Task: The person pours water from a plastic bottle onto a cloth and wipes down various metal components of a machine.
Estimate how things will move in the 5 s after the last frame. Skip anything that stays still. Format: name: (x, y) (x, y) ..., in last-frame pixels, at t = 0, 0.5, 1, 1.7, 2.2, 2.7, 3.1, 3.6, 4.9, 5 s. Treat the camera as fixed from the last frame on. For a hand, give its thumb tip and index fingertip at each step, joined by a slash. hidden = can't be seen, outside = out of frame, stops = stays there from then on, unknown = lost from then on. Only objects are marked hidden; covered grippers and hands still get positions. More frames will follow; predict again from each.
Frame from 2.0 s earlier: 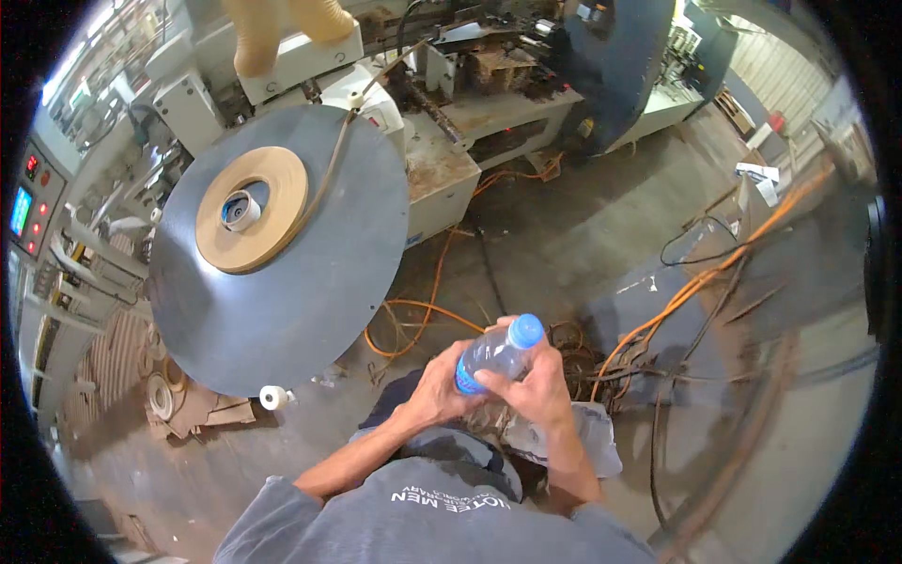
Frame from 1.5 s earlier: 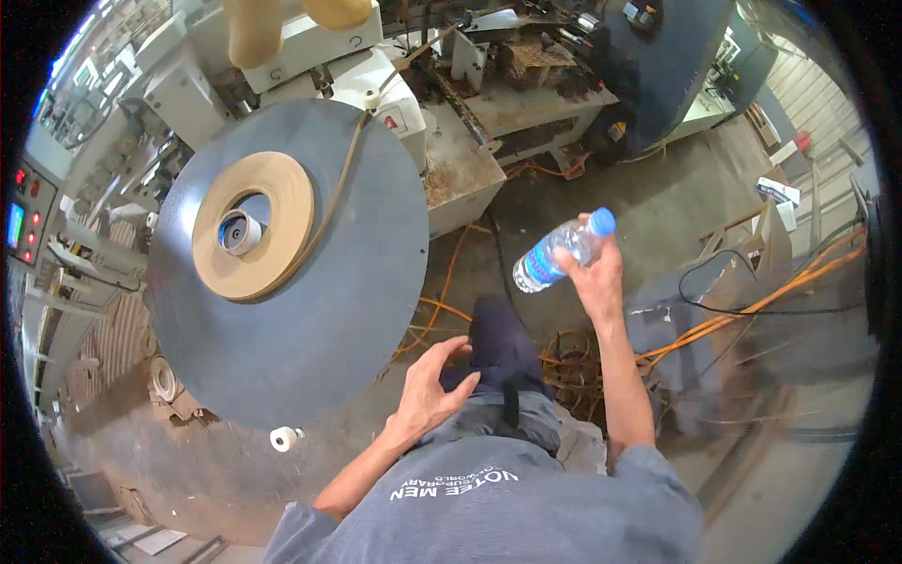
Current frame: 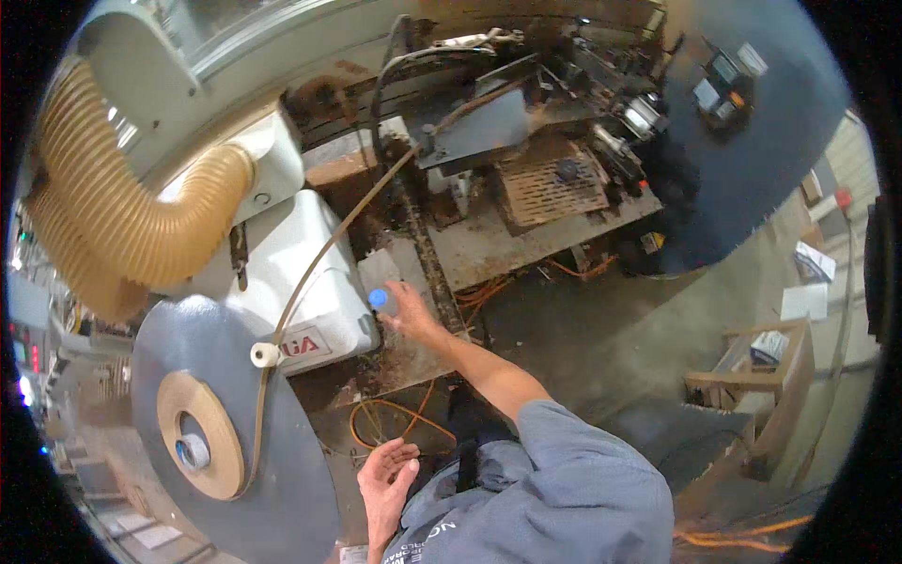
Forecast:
black hand tool with orange ends: (630, 172) (630, 172) (630, 172) (630, 172) (630, 172) (630, 172) (630, 172) (630, 172) (617, 184) (618, 185)
left hand: (415, 465)/(401, 444) (414, 464)/(396, 442) (399, 473)/(379, 450) (419, 541)/(413, 523) (494, 477)/(489, 474) (637, 381)/(633, 380) (656, 327)/(651, 327) (664, 271)/(658, 273) stops
right hand: (383, 322)/(388, 288) (380, 323)/(388, 284) (384, 325)/(396, 283) (528, 478)/(529, 470) (564, 440)/(565, 440) (608, 417)/(608, 420) (627, 375)/(622, 376) (644, 291)/(642, 287) (622, 196)/(621, 192) (623, 197)/(622, 193)

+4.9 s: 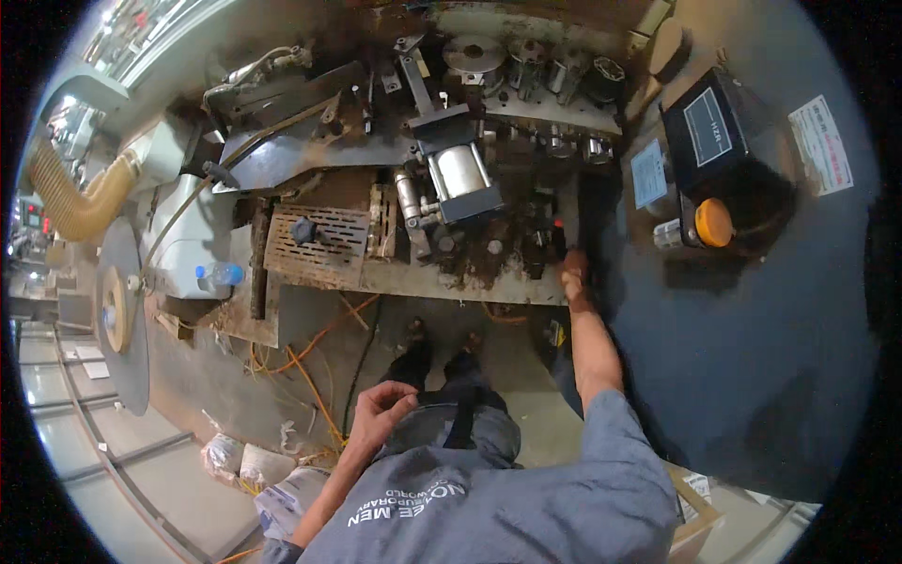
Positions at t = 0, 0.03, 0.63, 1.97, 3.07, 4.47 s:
clear plastic water bottle with blue cap: (220, 275) (220, 275) (220, 275) (220, 275) (227, 279) (338, 297)
black hand tool with orange ends: (558, 240) (561, 241) (524, 317) (572, 261) hidden (546, 275)
white cloth: (241, 247) (241, 247) (241, 247) (241, 247) (245, 247) (426, 312)
left hand: (414, 400)/(414, 395) (415, 400)/(416, 395) (459, 336)/(459, 301) (365, 369)/(368, 361) (248, 271)/(239, 272) (323, 292)/(342, 246)
right hand: (565, 256)/(569, 249) (566, 258)/(571, 252) (510, 346)/(514, 327) (570, 291)/(581, 284) (261, 241)/(260, 227) (460, 342)/(467, 294)

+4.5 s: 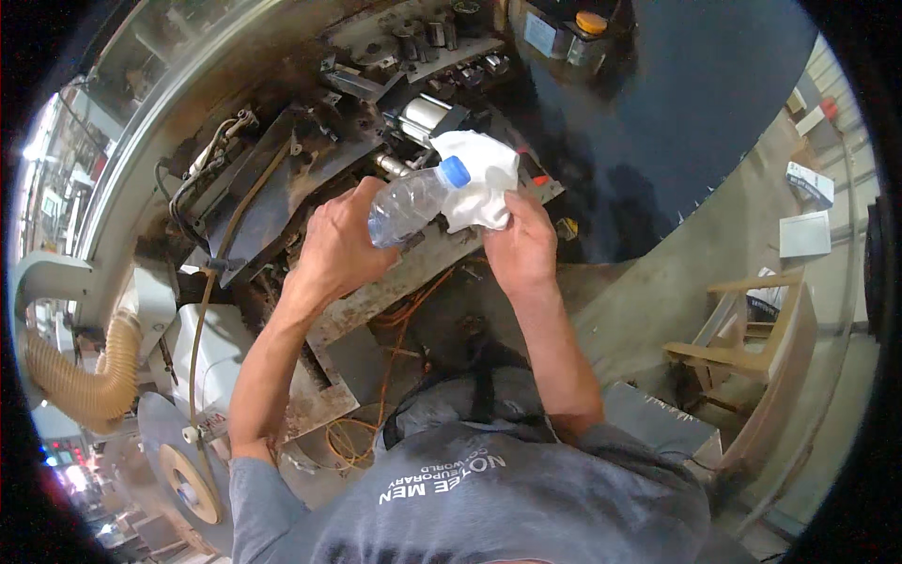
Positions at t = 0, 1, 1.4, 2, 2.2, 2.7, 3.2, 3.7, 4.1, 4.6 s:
clear plastic water bottle with blue cap: (413, 202) (392, 199) (280, 242) (256, 216) (255, 223) (247, 230) (245, 242) (220, 278) stops
white cloth: (479, 179) (468, 154) (415, 52) (408, 61) (402, 63) (407, 64) (406, 61) (399, 67) stops
left hand: (389, 242)/(384, 193) (413, 238)/(384, 196) (333, 274)/(283, 245) (291, 232)/(247, 222) (288, 235)/(245, 225) (276, 239)/(238, 227) (274, 238)/(230, 227) (247, 271)/(209, 264) (248, 263)/(208, 257) (248, 260)/(210, 249)
right hand: (514, 193)/(494, 165) (511, 163)/(494, 151) (429, 55)/(427, 54) (416, 73)/(416, 67) (408, 76)/(407, 69) (413, 69)/(411, 65) (418, 70)/(411, 67) (411, 76)/(403, 71) stops

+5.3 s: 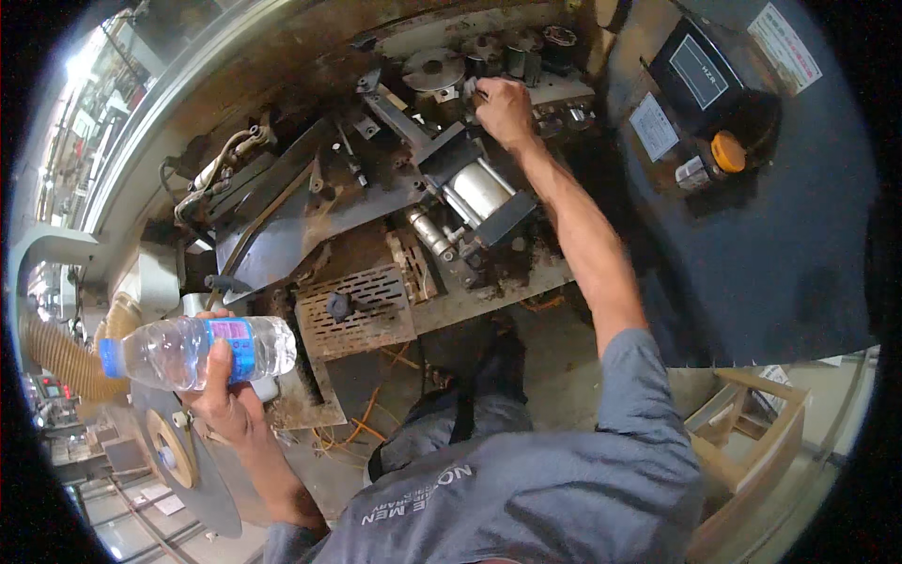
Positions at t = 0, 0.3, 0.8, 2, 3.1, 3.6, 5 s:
clear plastic water bottle with blue cap: (199, 351) (213, 334) (210, 343) (206, 373) (207, 358) (200, 337) (200, 308)
left hand: (220, 345)/(188, 320) (235, 330)/(204, 300) (234, 340)/(198, 310) (229, 364)/(190, 337) (228, 352)/(198, 328) (220, 329)/(192, 304) (216, 298)/(197, 270)

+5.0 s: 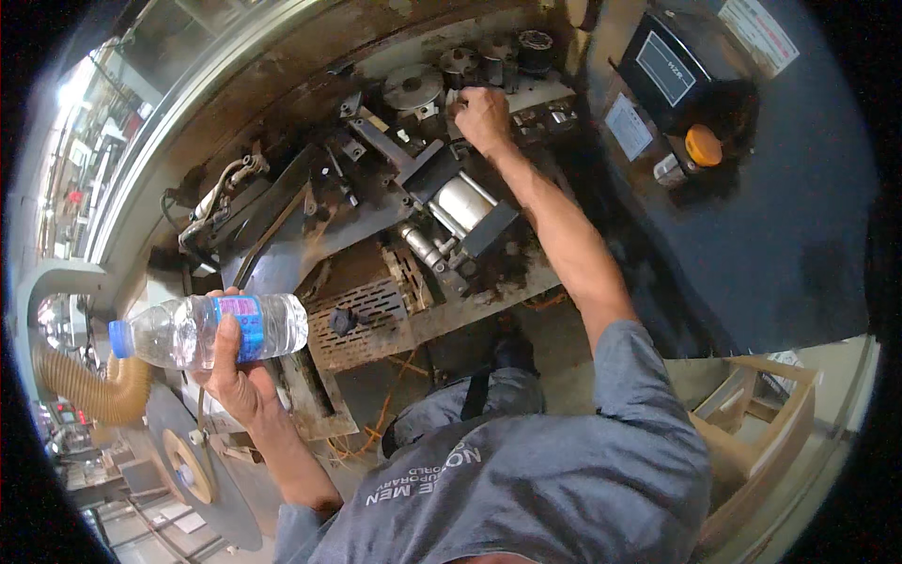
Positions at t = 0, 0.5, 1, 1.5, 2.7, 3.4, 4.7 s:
clear plastic water bottle with blue cap: (210, 331) (212, 341) (208, 336) (208, 349) (205, 325) (222, 326) (248, 323)
white cloth: (454, 103) (438, 114) (443, 109) (445, 107) (458, 98) (452, 104) (446, 115)
left hand: (224, 322)/(204, 297) (228, 329)/(204, 311) (225, 326)/(202, 306) (227, 337)/(199, 316) (216, 327)/(197, 300) (249, 326)/(213, 303) (276, 317)/(234, 294)

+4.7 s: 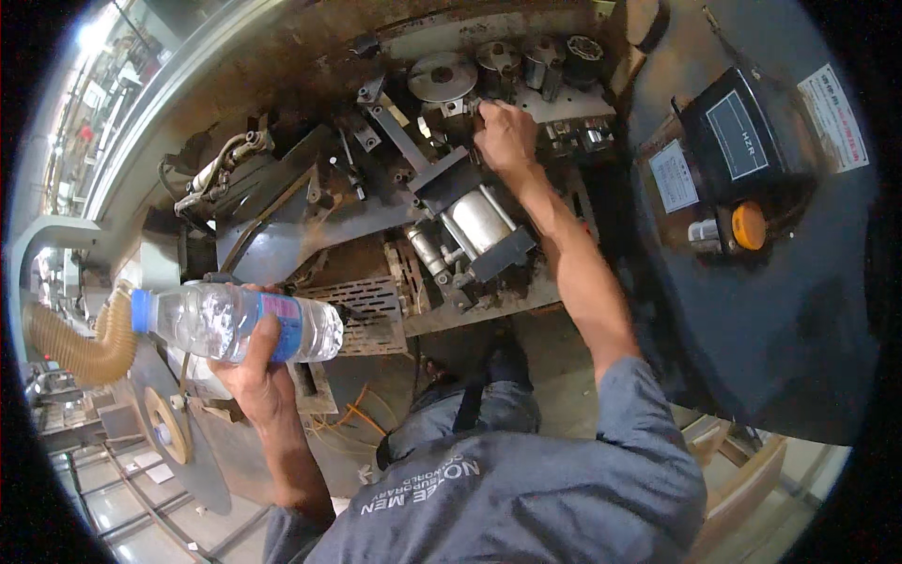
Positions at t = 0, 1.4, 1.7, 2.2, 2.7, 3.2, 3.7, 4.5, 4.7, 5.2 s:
clear plastic water bottle with blue cap: (237, 321) (235, 361) (233, 389) (236, 389) (228, 366) (213, 386) (230, 363) (230, 372) (230, 378) (236, 387)
white cloth: (475, 113) hidden hidden hidden hidden hidden hidden (482, 109) (485, 103) (520, 133)
left hand: (266, 320)/(224, 287) (278, 369)/(234, 339) (270, 395)/(221, 360) (276, 392)/(236, 365) (264, 366)/(225, 340) (253, 384)/(212, 357) (256, 367)/(211, 334) (260, 369)/(216, 337) (263, 375)/(218, 343) (261, 380)/(222, 352)
right hand: (484, 127)/(484, 120) (493, 112)/(483, 94) (500, 103)/(497, 86) (492, 109)/(491, 104) (505, 103)/(506, 104) (483, 110)/(478, 97) (497, 118)/(494, 112) (491, 111)/(490, 106) (496, 92)/(499, 97) (527, 125)/(530, 118)

